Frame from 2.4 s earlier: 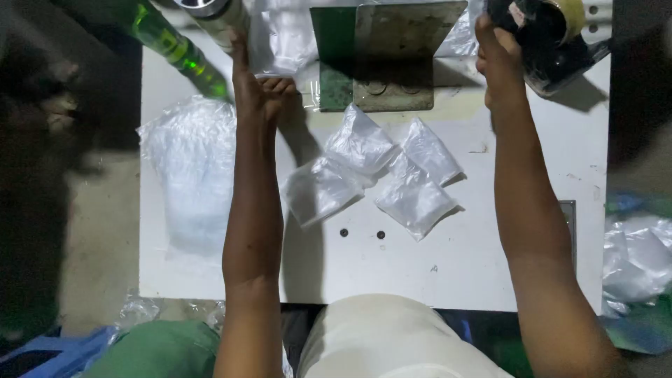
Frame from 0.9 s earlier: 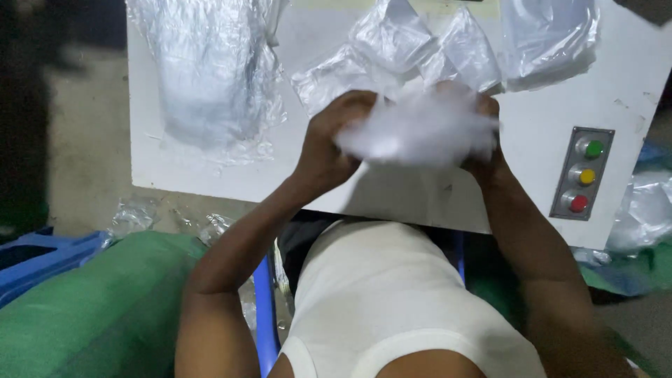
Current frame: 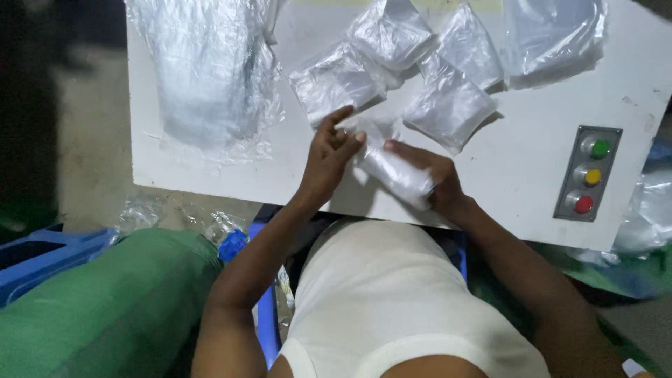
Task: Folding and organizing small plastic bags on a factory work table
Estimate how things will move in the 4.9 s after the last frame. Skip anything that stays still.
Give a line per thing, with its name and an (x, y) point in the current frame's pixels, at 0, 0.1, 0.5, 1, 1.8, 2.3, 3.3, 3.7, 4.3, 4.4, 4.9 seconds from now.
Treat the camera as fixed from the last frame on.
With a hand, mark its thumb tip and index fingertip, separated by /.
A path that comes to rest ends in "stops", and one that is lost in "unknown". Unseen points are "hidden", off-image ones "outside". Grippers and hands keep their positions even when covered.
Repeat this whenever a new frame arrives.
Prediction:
stack of clear plastic bags: (392, 163) (409, 143) (404, 166) (407, 168) (413, 177) (490, 167) (404, 178) (384, 169) (402, 130) (391, 120) (379, 126)
thin clear wrapper bag: hidden hidden hidden hidden (203, 112) (372, 158) (369, 176) (381, 161) (392, 125) (386, 117) (379, 126)
left hand: (366, 140)/(351, 113) (356, 141)/(339, 125) (385, 152)/(371, 133) (205, 121)/(192, 124) (201, 127)/(199, 137) (339, 134)/(357, 150) (363, 165)/(347, 158) (363, 153)/(363, 132) (395, 172)/(395, 167) (391, 167)/(391, 163) (406, 184)/(409, 179)
right hand: (401, 171)/(392, 148) (436, 147)/(414, 135) (417, 173)/(403, 146) (404, 176)/(410, 149) (407, 195)/(412, 159) (488, 206)/(511, 159) (385, 195)/(381, 156) (375, 178)/(375, 154) (384, 156)/(396, 138) (385, 153)/(411, 130) (425, 123)/(409, 130)

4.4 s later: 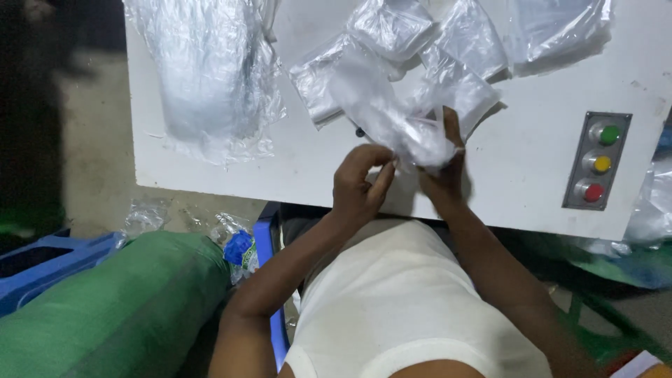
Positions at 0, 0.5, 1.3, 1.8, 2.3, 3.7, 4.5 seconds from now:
stack of clear plastic bags: (394, 113) (381, 121) (338, 74) (346, 64) (337, 69) stops
stack of clear plastic bags: (560, 29) (560, 29) (560, 29) outside (577, 44) (374, 156) (383, 164)
thin clear wrapper bag: (388, 110) (381, 121) (338, 74) (346, 64) (337, 69) stops
left hand: (394, 160)/(395, 157) (410, 177)/(413, 172) (349, 83)/(353, 45) (346, 75)/(331, 39) (373, 136)/(365, 110) (345, 154)/(336, 137) (274, 133)/(263, 124)
right hand: (388, 147)/(414, 122) (428, 115)/(412, 123) (366, 82)/(358, 93) outside (562, 63)/(574, 34) (375, 191)/(375, 165) (397, 170)/(399, 156)

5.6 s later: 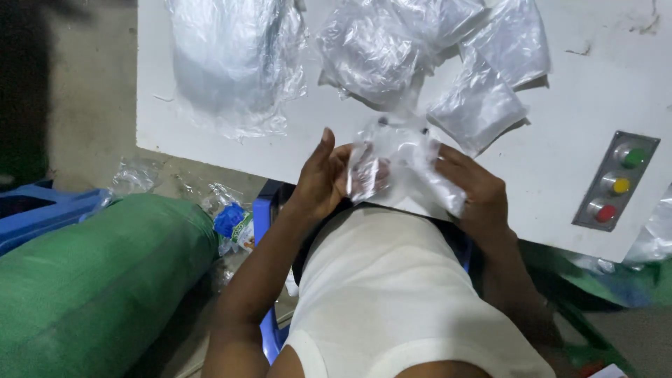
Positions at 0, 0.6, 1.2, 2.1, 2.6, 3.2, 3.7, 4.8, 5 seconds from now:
stack of clear plastic bags: (433, 178) (434, 162) (402, 176) (403, 156) (411, 142) (429, 130) (413, 131) (438, 119) (412, 112)
thin clear wrapper bag: (383, 160) (357, 150) (376, 156) (397, 141) (406, 133) (429, 130) (413, 131) (438, 119) (412, 112)
left hand: (335, 133)/(362, 152) (331, 153)/(328, 156) (357, 160)/(351, 157) (364, 155)/(377, 133) (393, 152)/(391, 153) (413, 168)/(419, 163) (432, 174)/(435, 175) (449, 181)/(450, 178) (457, 167)/(458, 164)
right hand: (436, 205)/(436, 164) (445, 170)/(436, 155) (411, 194)/(410, 162) (408, 174)/(404, 160) (422, 161)/(428, 137) (447, 145)/(448, 128) (435, 157)/(432, 146) (458, 144)/(450, 136) (437, 143)/(428, 141)

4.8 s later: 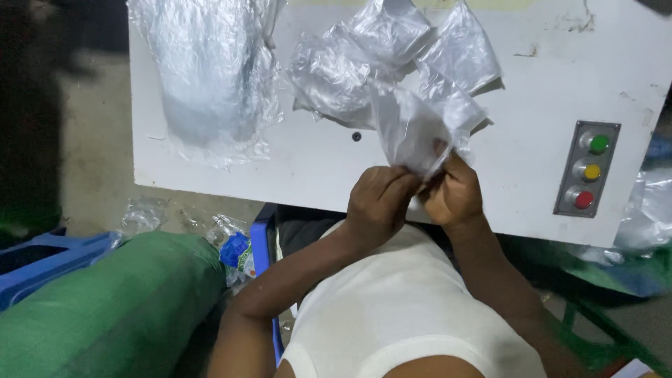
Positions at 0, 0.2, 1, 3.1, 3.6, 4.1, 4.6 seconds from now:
stack of clear plastic bags: (410, 128) (387, 125) (374, 166) (361, 93) (365, 98) (355, 96) (378, 28)
folded plastic bag packet: (454, 110) (454, 110) (454, 110) (454, 110) (433, 111) (386, 100) outside
thin clear wrapper bag: (410, 128) (387, 125) (374, 166) (361, 93) (365, 98) (355, 96) (378, 28)
left hand: (417, 181)/(418, 179) (424, 168)/(424, 165) (386, 157)/(386, 123) unknown
right hand: (430, 148)/(422, 142) (415, 151)/(406, 150) (386, 170)/(395, 189) (534, 77)/(517, 82) (432, 120)/(455, 89) (376, 103)/(388, 87) (453, 68)/(480, 38)

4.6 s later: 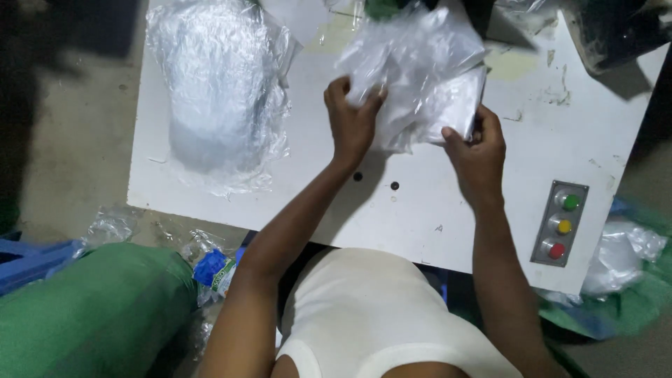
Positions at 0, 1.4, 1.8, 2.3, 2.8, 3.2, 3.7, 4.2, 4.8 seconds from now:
stack of clear plastic bags: hidden outside (380, 191) (430, 171) (386, 207) (372, 216) (385, 222) (427, 225) (464, 237)
stack of clear plastic bags: hidden (539, 49) (522, 138) stops
folded plastic bag packet: (454, 103) (463, 116) stops
left hand: (384, 89)/(350, 78) (274, 24)/outside (368, 182)/(366, 170) (384, 195)/(368, 194) (361, 221)/(360, 214) (357, 202)/(338, 174) (389, 231)/(381, 214) (217, 163)/(209, 165) (349, 211)/(348, 216)
right hand: (451, 127)/(476, 104) (551, 94)/(570, 67) (470, 191)/(408, 176) (440, 183)/(435, 181) (409, 248)/(434, 213) (378, 239)/(380, 207) (382, 242)/(394, 212) (412, 252)/(427, 222) (446, 250)/(468, 227)

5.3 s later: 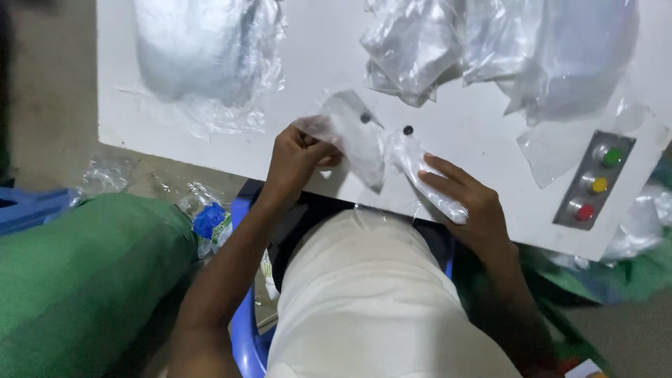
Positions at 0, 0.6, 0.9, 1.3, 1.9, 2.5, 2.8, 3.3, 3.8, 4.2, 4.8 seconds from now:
stack of clear plastic bags: (428, 178) (440, 194) (399, 186) (405, 166) (421, 170) (391, 129) (373, 125) (313, 59) stops
stack of clear plastic bags: (583, 58) (583, 58) (583, 58) (583, 58) (583, 58) (583, 58) (583, 58) (561, 62) (578, 77) (481, 131) (401, 150)
thin clear wrapper bag: (352, 136) (348, 117) (356, 136) (352, 148) (390, 154) (388, 121) (373, 125) (313, 59) stops
small flat clear bag: hidden hidden hidden hidden hidden hidden hidden (404, 193) (415, 156) hidden hidden
left hand: (339, 142)/(331, 134) (333, 87)/(331, 92) (325, 137)/(324, 133) (326, 134)/(327, 133) (376, 159)/(358, 156) (377, 154)/(377, 156) (403, 186)/(406, 181) (379, 198)/(391, 172) (379, 152)/(391, 144) (487, 147)/(441, 154) (389, 167)/(381, 156)
right hand: (424, 198)/(417, 178) (449, 211)/(433, 194) (398, 200)/(392, 178) (419, 182)/(406, 159) (426, 185)/(437, 169) (400, 156)/(401, 141) (401, 142)/(398, 140) (586, 46)/(594, 22) (574, 78)/(601, 51) (467, 147)/(486, 124) (481, 163)/(464, 161)

